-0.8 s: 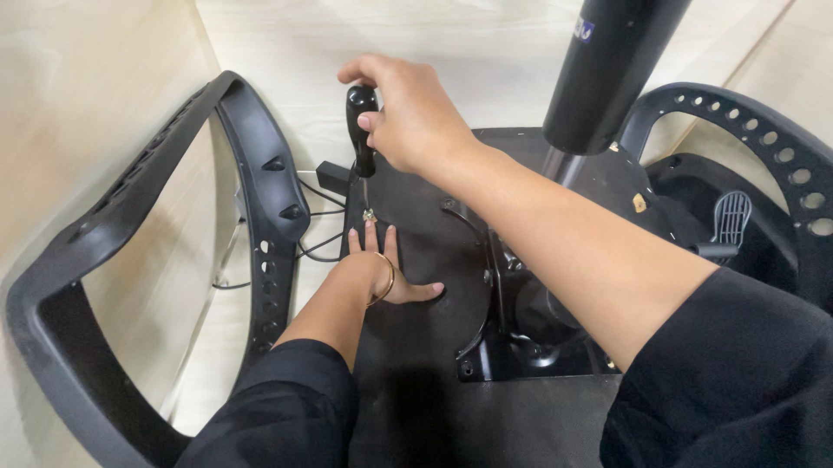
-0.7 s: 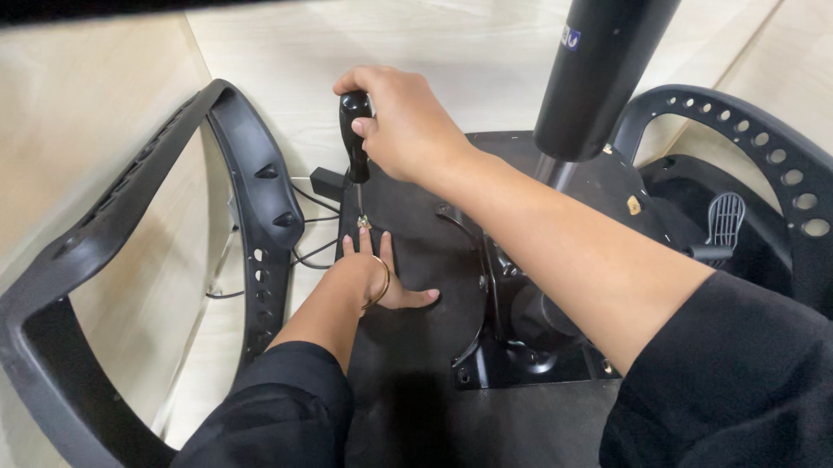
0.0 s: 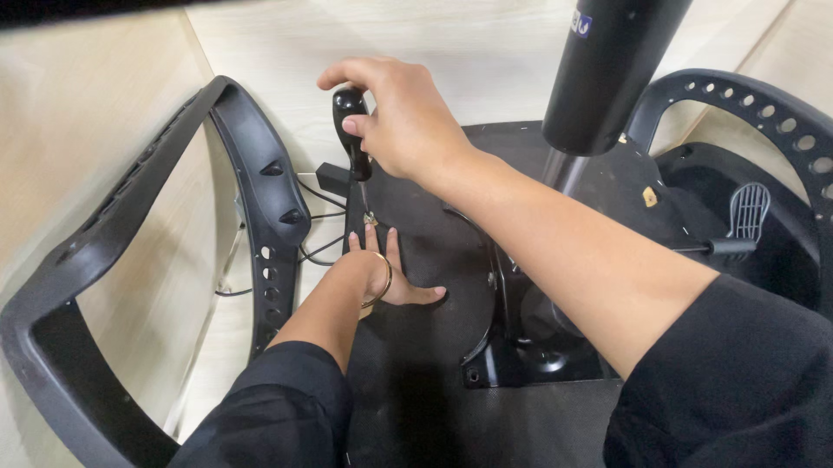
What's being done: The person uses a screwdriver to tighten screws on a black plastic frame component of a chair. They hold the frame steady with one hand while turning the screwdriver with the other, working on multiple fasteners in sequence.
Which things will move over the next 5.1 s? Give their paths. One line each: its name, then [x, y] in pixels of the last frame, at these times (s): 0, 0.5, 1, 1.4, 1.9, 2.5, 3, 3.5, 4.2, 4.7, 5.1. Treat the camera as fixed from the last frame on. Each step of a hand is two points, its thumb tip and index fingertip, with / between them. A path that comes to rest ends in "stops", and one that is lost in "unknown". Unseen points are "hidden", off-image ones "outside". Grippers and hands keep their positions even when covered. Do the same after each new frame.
black-handled screwdriver: [355, 146] [347, 155] [350, 152] [353, 154] [353, 160] [352, 138] [321, 141] [342, 149] [350, 162] [343, 143] [340, 136]
left hand: [444, 299]/[387, 231] [444, 298]/[386, 233] [442, 298]/[387, 233] [440, 300]/[390, 241] [376, 163]/[349, 130] [372, 145]/[345, 86] [352, 112]/[313, 104] [323, 102]/[333, 119] [378, 129]/[320, 122] [369, 113]/[338, 99] [339, 95]/[320, 75]
right hand: [346, 121]/[325, 82] [330, 138]/[309, 113] [330, 138]/[321, 98] [353, 130]/[320, 106] [371, 131]/[320, 111] [463, 246]/[445, 240] [466, 222]/[448, 213] stops

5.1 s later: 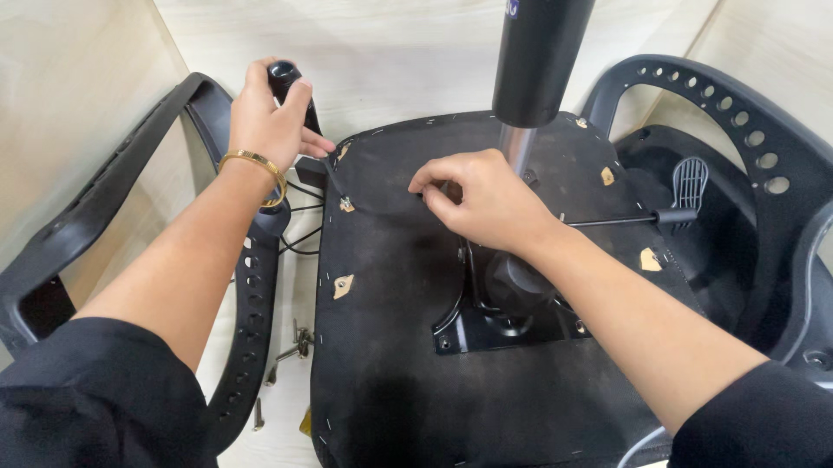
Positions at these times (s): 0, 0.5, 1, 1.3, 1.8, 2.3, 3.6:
left hand: [304, 83]/[286, 66] [331, 79]/[314, 61] [323, 83]/[287, 70] [322, 90]/[305, 55] [312, 60]/[313, 67] [330, 82]/[306, 64] [339, 94]/[326, 96]

